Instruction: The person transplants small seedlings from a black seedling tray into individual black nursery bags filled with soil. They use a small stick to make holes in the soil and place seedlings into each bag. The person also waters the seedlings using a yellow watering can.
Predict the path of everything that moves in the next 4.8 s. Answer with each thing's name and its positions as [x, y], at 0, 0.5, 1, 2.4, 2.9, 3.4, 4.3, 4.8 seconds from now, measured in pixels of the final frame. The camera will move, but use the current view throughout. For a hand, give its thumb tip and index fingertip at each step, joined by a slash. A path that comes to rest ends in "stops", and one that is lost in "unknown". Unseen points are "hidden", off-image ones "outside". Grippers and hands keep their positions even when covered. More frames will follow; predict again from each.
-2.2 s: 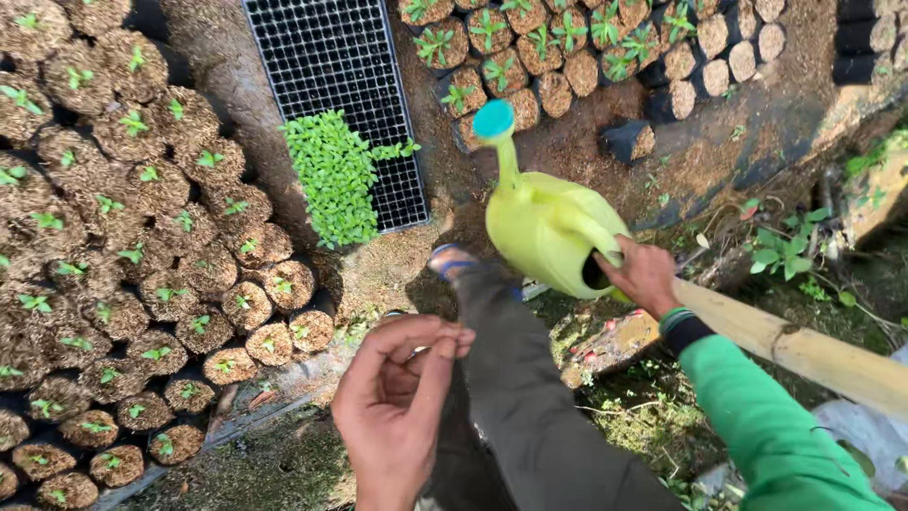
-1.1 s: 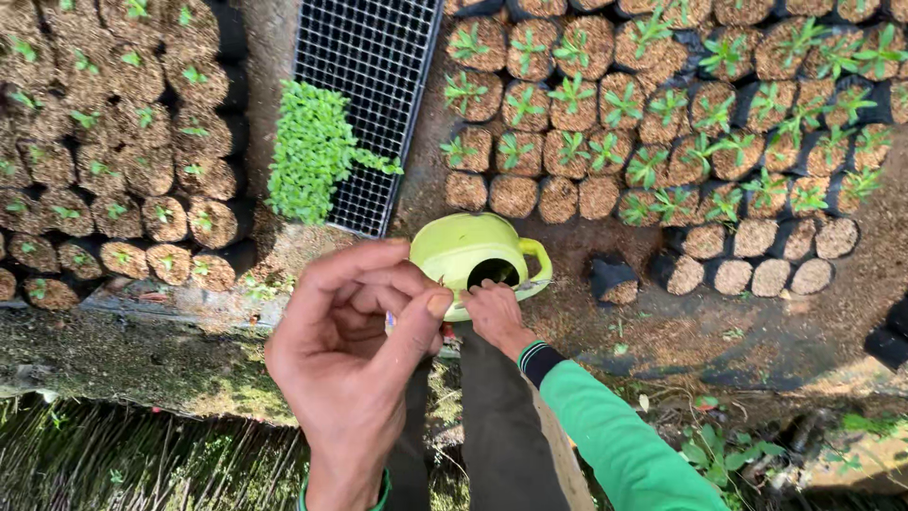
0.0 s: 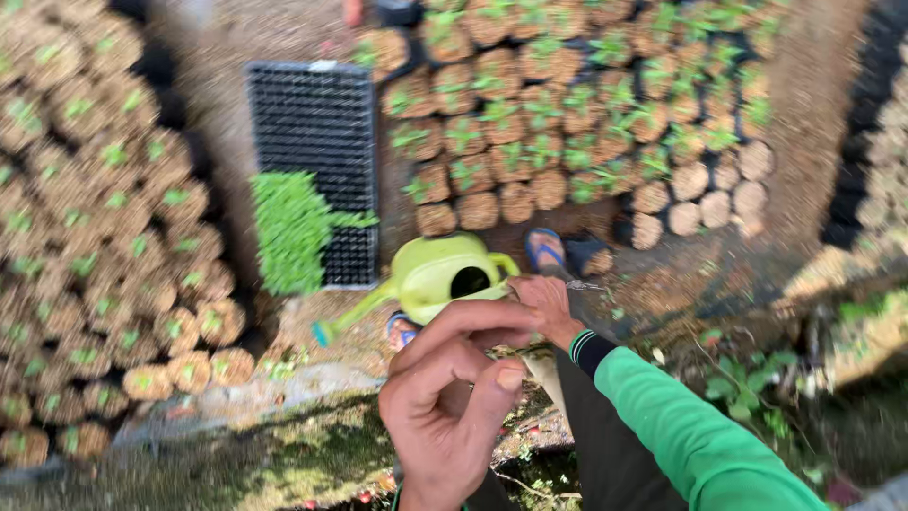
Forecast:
bunch of three soil-filled nursery bags: [661, 203] [661, 203] [661, 203] [661, 203] [661, 203] [657, 205] [659, 223] [664, 220]
small flat metal tool: [583, 285] [647, 267] [694, 254] [683, 251] [686, 255] [688, 239] hidden hidden
left hand: [533, 362]/[517, 369] outside outside [840, 146]/[830, 149] [825, 154]/[815, 158] [824, 144]/[814, 148] [799, 139]/[788, 141] [730, 158]/[722, 159]
right hand: [515, 314]/[521, 293] [682, 250]/[684, 249] [658, 224]/[665, 207] [648, 229]/[648, 221] [654, 227]/[653, 222] [655, 222]/[653, 221] [663, 236]/[657, 232] [664, 235]/[659, 233]

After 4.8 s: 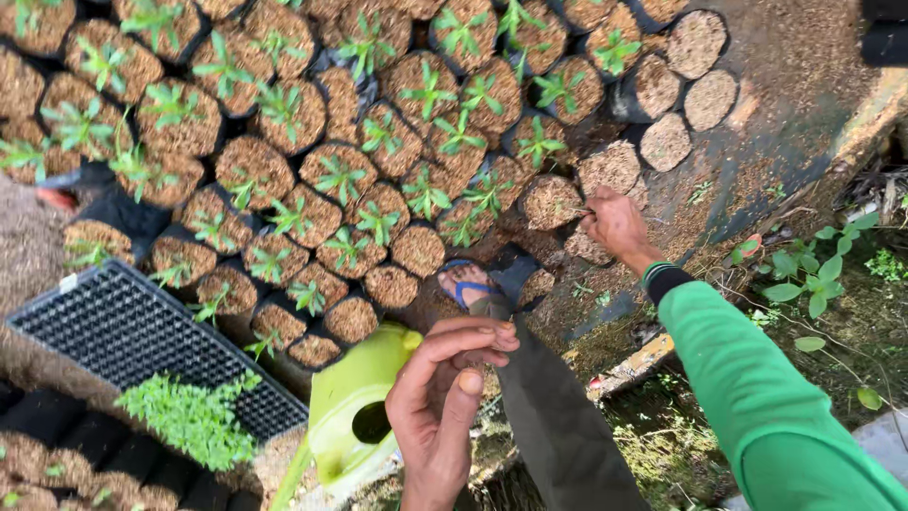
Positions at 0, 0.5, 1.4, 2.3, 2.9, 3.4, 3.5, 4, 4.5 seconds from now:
bunch of three soil-filled nursery bags: [585, 204] [554, 306] outside outside outside outside outside outside outside
left hand: [474, 373]/[487, 337] outside outside outside outside outside outside outside outside
right hand: [597, 217]/[591, 215] [565, 333]/[569, 317] outside outside outside outside outside outside outside

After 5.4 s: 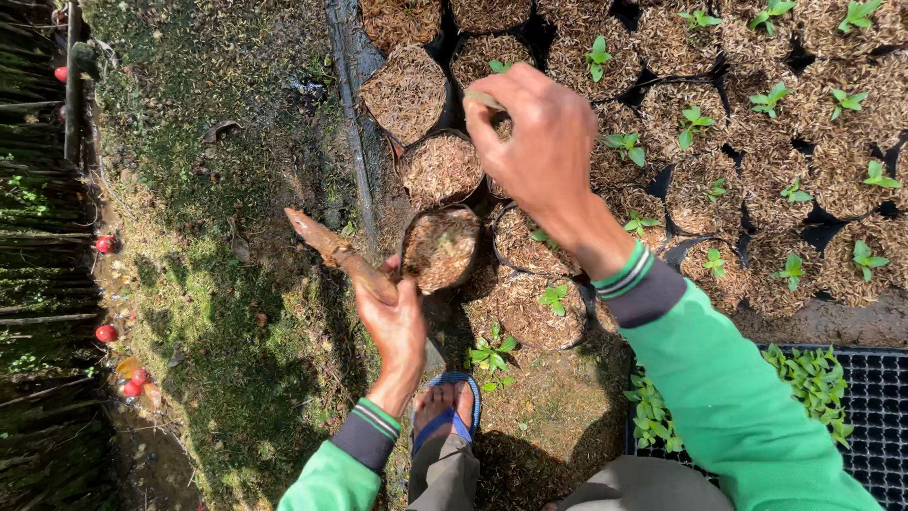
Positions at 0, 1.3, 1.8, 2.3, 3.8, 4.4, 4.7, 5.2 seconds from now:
pointed wooden stick: [342, 257] outside hidden hidden outside hidden hidden outside
soil-filled black nursery bag: hidden hidden outside outside outside outside [517, 481] [474, 365]
small flat metal tool: [485, 101] outside hidden hidden outside outside outside outside
left hand: [410, 281]/[374, 254] outside unknown
right hand: [476, 103]/[476, 96] outside unknown

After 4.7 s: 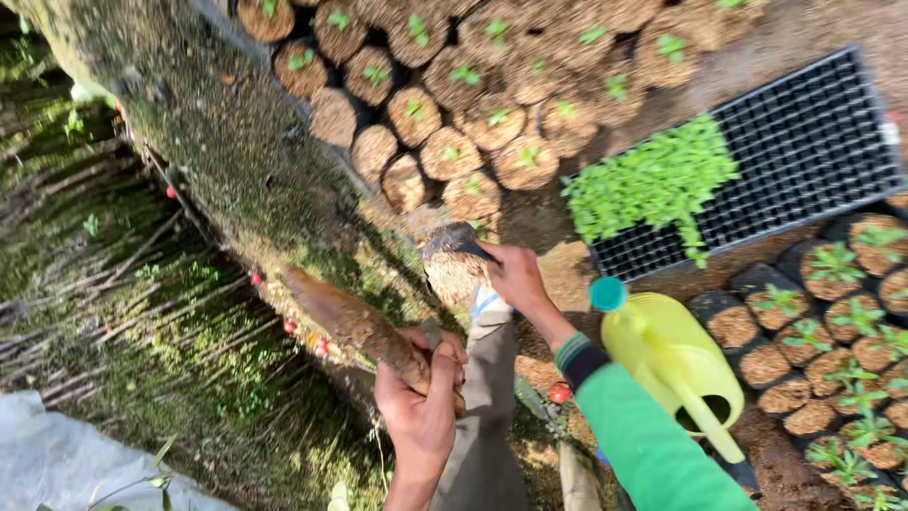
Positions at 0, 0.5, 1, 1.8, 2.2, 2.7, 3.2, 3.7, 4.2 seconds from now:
yellow watering can: [672, 366] [672, 366] [667, 367] [725, 431] [622, 382] [500, 254] [471, 108] [456, 81] [460, 101]
pointed wooden stick: [369, 334] [332, 307] [464, 336] [459, 379] [192, 352] [74, 460] [87, 469] [105, 490] [132, 464]
soil-filled black nursery bag: [457, 264] [432, 223] stops
small flat metal tool: [431, 335] [396, 305] [432, 323] [527, 370] [281, 349] [150, 421] [165, 432] [169, 446] [197, 423]
left hand: [452, 352]/[436, 347] [410, 315]/[391, 308] [557, 362]/[543, 344] [552, 386]/[540, 384] [306, 368]/[292, 361] [176, 421]/[167, 425] [190, 438]/[178, 439] [193, 454]/[181, 451] [220, 435]/[209, 435]
right hand: [499, 266]/[485, 243] [463, 227]/[459, 212] [701, 422]/[732, 396] outside/[747, 495] outside/[623, 430] [399, 268]/[375, 214] [317, 151]/[295, 130] [284, 141]/[292, 139] [300, 152]/[297, 139]

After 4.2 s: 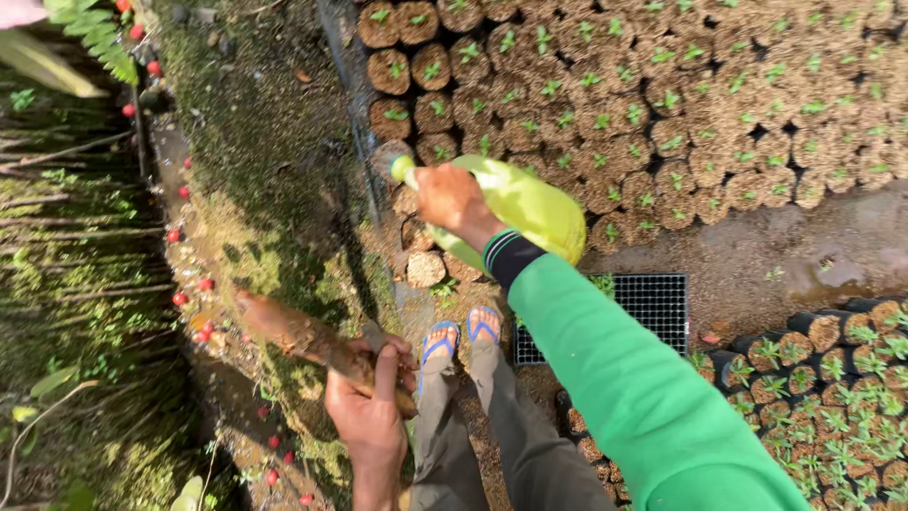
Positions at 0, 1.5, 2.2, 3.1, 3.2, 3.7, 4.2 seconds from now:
yellow watering can: [508, 212] [539, 224] [555, 251] [545, 260] [541, 263] [550, 267] [551, 272]
right hand: [425, 200]/[423, 190] [435, 213]/[434, 216] [469, 253]/[451, 237] [458, 262]/[447, 250] [455, 267]/[443, 253] [458, 261]/[452, 253] [472, 281]/[453, 265]

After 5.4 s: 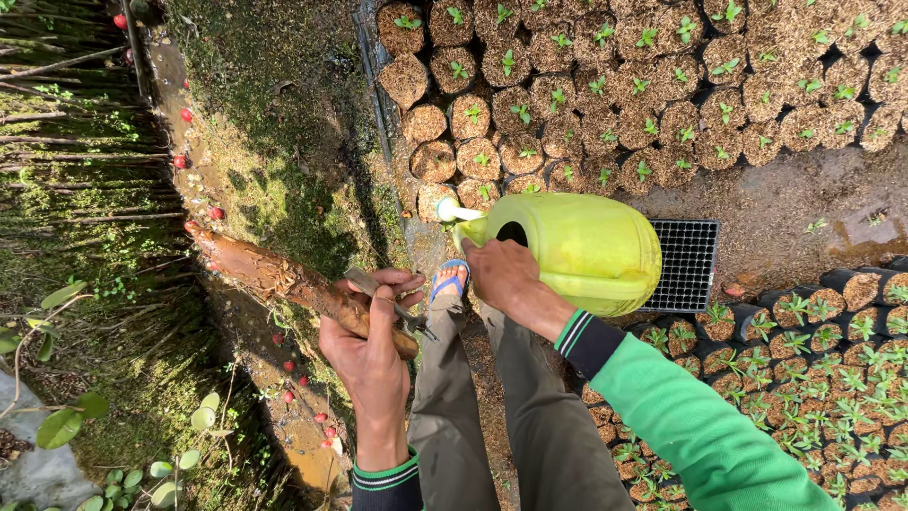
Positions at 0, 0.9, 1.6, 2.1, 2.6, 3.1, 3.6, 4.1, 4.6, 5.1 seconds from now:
yellow watering can: [572, 253] [572, 259] [577, 283] [561, 411] outside outside outside outside [517, 500] [517, 500]
pointed wooden stick: [298, 287] [316, 272] [363, 212] [629, 202] [809, 391] [762, 458] [703, 467] [720, 456] [769, 414] [704, 301]
small flat metal tool: [367, 285] [381, 272] [426, 230] [651, 253] [779, 425] [730, 472] [673, 485] [697, 471] hidden hidden
left hand: [381, 291]/[376, 280] [397, 281]/[387, 271] [440, 243]/[436, 229] [653, 269]/[649, 262] [772, 445]/[774, 429] [717, 480]/[723, 475] [658, 497]/[669, 490] [682, 484]/[689, 479] [721, 452]/[734, 443] [688, 362]/[690, 346]
right hand: [490, 272]/[469, 244] [492, 269]/[471, 238] [562, 327]/[573, 305] [585, 501]/[590, 490] outside outside outside outside [513, 482]/[493, 498] outside

